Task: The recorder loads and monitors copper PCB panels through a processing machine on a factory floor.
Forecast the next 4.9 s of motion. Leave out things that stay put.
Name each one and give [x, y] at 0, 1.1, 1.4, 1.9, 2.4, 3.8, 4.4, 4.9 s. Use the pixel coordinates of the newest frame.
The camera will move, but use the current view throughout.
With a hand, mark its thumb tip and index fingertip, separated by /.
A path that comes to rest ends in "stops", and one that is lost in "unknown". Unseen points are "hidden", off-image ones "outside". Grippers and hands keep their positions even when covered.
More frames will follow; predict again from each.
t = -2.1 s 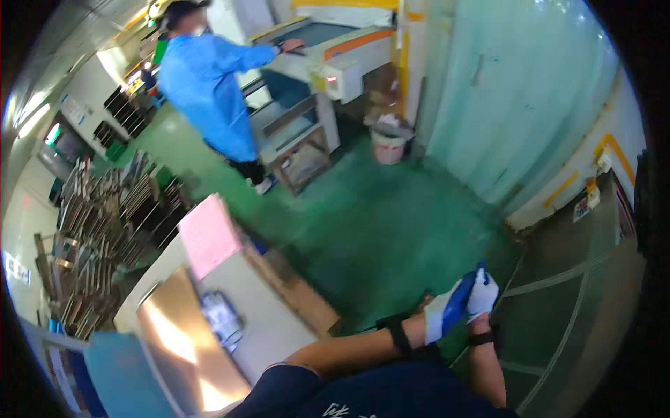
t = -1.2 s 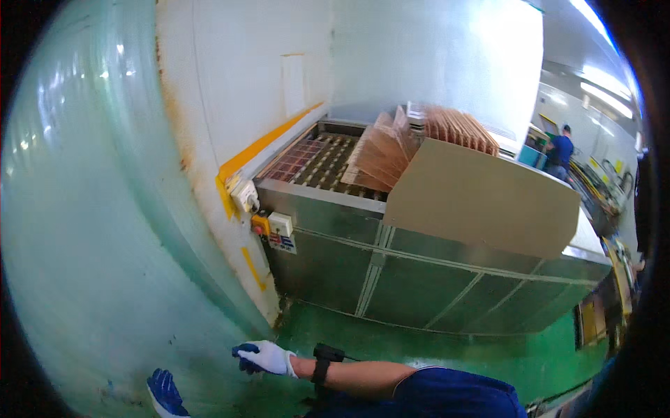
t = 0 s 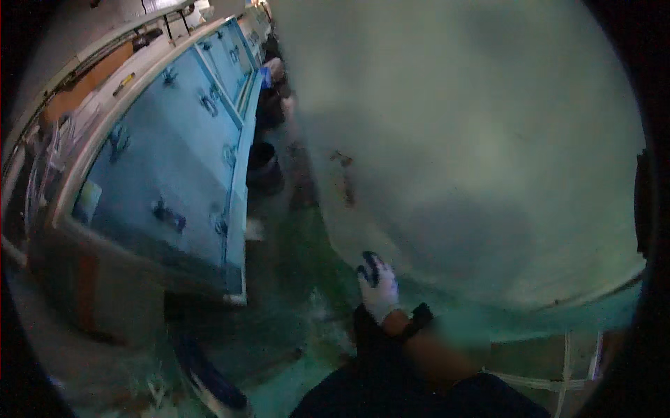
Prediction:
left hand: [205, 380]/[190, 361] [246, 161]/[244, 171] [280, 107]/[277, 112] [302, 79]/[304, 83] [309, 50]/[309, 51] [305, 13]/[307, 14] [309, 16]/[312, 18] [306, 20]/[308, 20]
right hand: [362, 272]/[372, 252] [445, 144]/[454, 144] [405, 117]/[414, 123] [353, 54]/[359, 58] [330, 37]/[333, 39] [329, 31]/[332, 33] [318, 18]/[319, 20] [313, 12]/[314, 14]

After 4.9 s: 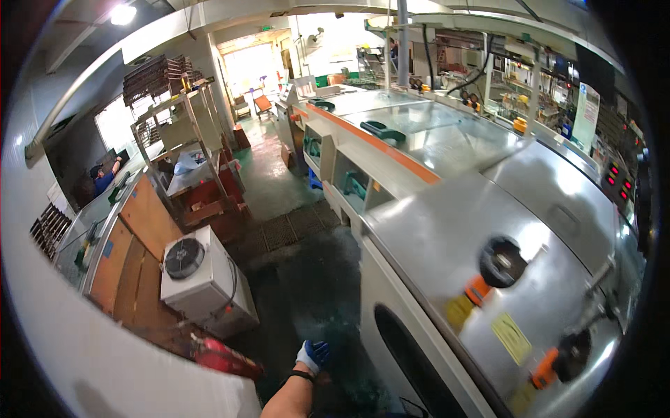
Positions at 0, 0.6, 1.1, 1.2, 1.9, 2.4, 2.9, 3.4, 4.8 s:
blue and white work glove: hidden hidden hidden hidden [260, 137] [282, 136] hidden hidden hidden
copper PCB panel: hidden hidden hidden hidden [343, 101] [343, 101] [357, 109] [336, 107] [344, 110]
left hand: [312, 340]/[324, 339] [265, 222]/[277, 226] [257, 166]/[269, 167] [262, 160]/[271, 163] [265, 129]/[268, 126] [296, 100]/[300, 99] [352, 114]/[357, 111] [325, 109]/[324, 109] [328, 108]/[326, 109]
right hand: [378, 354]/[377, 349] [344, 266]/[348, 270] [295, 184]/[295, 187] [280, 170]/[281, 172] [270, 132]/[271, 135] [287, 133]/[287, 136] [284, 165]/[285, 168] [292, 157]/[293, 160] [294, 171]/[294, 174]

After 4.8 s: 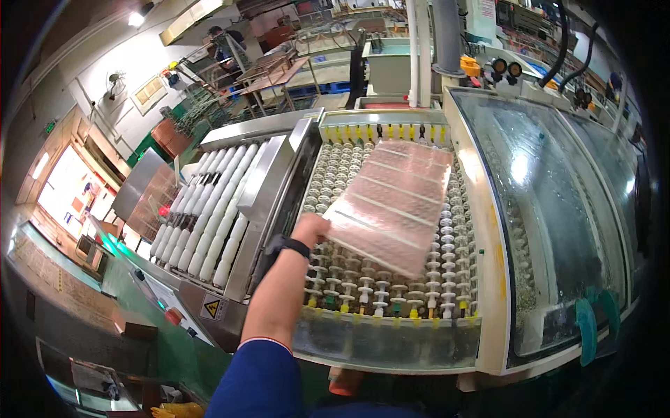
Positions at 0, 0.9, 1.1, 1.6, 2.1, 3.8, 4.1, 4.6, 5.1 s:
blue and white work glove: hidden hidden hidden [355, 411] [201, 417] hidden hidden hidden hidden
copper PCB panel: [393, 204] [444, 213] [448, 216] [448, 216] hidden hidden hidden hidden hidden
left hand: [312, 223]/[309, 230] [429, 270]/[420, 271] [435, 278]/[421, 271] outside/[347, 391] [201, 417]/[207, 417] outside [160, 395]/[162, 394] [126, 236]/[124, 236] [133, 227]/[135, 230]
right hand: [459, 401]/[460, 401] [448, 398]/[450, 397] [444, 396]/[447, 393] [359, 411]/[362, 393] outside outside [152, 370]/[158, 374] [176, 333]/[181, 335] [160, 328]/[163, 330]

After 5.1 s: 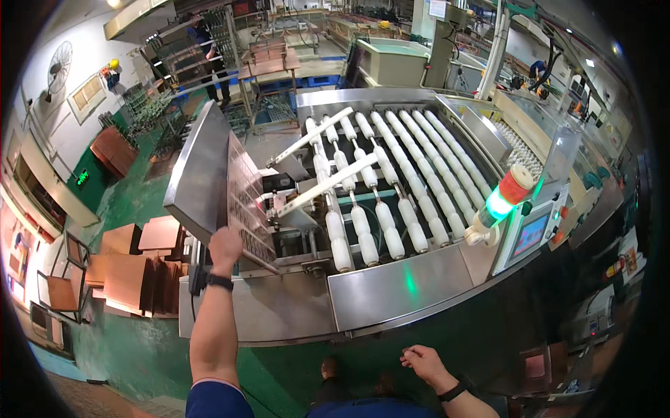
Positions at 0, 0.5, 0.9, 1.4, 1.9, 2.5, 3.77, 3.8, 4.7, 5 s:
stack of copper PCB panels: [249, 207] [291, 365] [289, 358] [594, 235] [608, 245] [587, 205] [576, 187] stops
copper PCB panel: hidden hidden hidden hidden hidden hidden [518, 158] [517, 159] [537, 159] [541, 157]
left hand: [234, 231]/[231, 237] outside outside [506, 334]/[514, 316] [524, 264]/[525, 243] [578, 230]/[574, 224] [511, 177]/[512, 179] [507, 178]/[509, 180] [540, 189]/[531, 176] [545, 189]/[538, 178]
right hand: [407, 353]/[403, 355] [339, 381]/[335, 396] [364, 391]/[362, 393] [590, 318]/[582, 320] [611, 291]/[607, 289] [605, 236]/[603, 240] [606, 201]/[603, 201] stops

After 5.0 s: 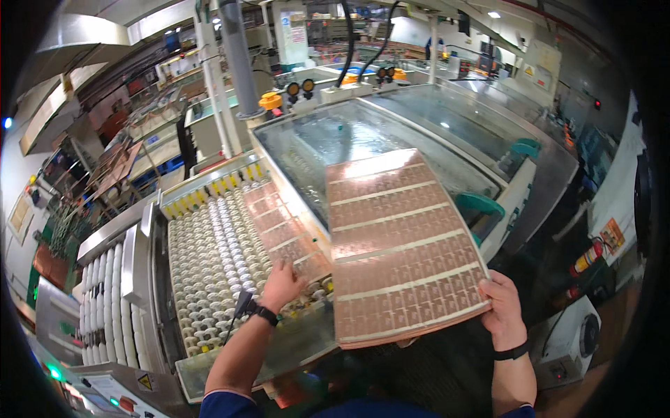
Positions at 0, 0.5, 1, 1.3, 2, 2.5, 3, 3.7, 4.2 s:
stack of copper PCB panels: [400, 246] [405, 245] [397, 240] [381, 240] [399, 242] [397, 246] [415, 248] [404, 236] [430, 230]
copper PCB panel: hidden hidden [238, 241] [208, 261] [241, 245] [247, 243] [275, 227] stops
left hand: [308, 283]/[295, 266] [340, 291]/[344, 292] [202, 288]/[207, 290] [190, 315]/[190, 318] [244, 288]/[223, 275] [247, 283]/[225, 272] [333, 304]/[337, 310] [318, 306]/[317, 285] [336, 292]/[344, 302]
right hand: [484, 280]/[478, 278] [492, 289]/[482, 275] [488, 284]/[480, 268] [473, 280]/[466, 265] [485, 289]/[477, 274] [476, 284]/[470, 276] [475, 291]/[466, 282] [481, 250]/[474, 251] [484, 248]/[478, 239]

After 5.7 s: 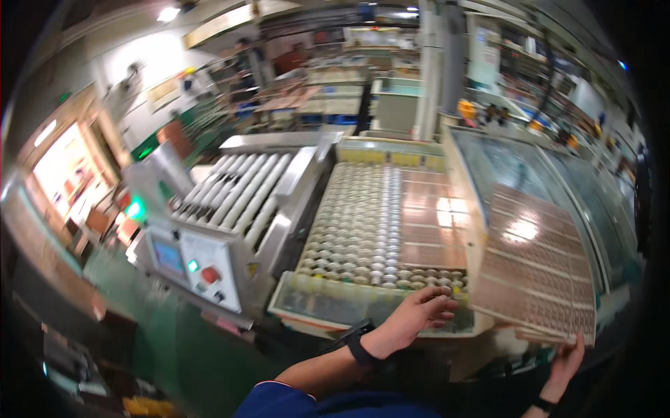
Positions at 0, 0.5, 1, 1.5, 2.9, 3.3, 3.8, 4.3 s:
stack of copper PCB panels: [536, 266] [540, 266] [545, 265] [538, 266] [550, 278] stops
copper PCB panel: hidden hidden hidden hidden [394, 227] [411, 225] [466, 233] [466, 233]
left hand: [446, 297]/[452, 293] [166, 276]/[157, 270] [177, 272]/[165, 267] [428, 283]/[430, 275] [342, 246]/[341, 250] [386, 276]/[379, 248] [469, 278]/[466, 274] [488, 291]/[485, 291]

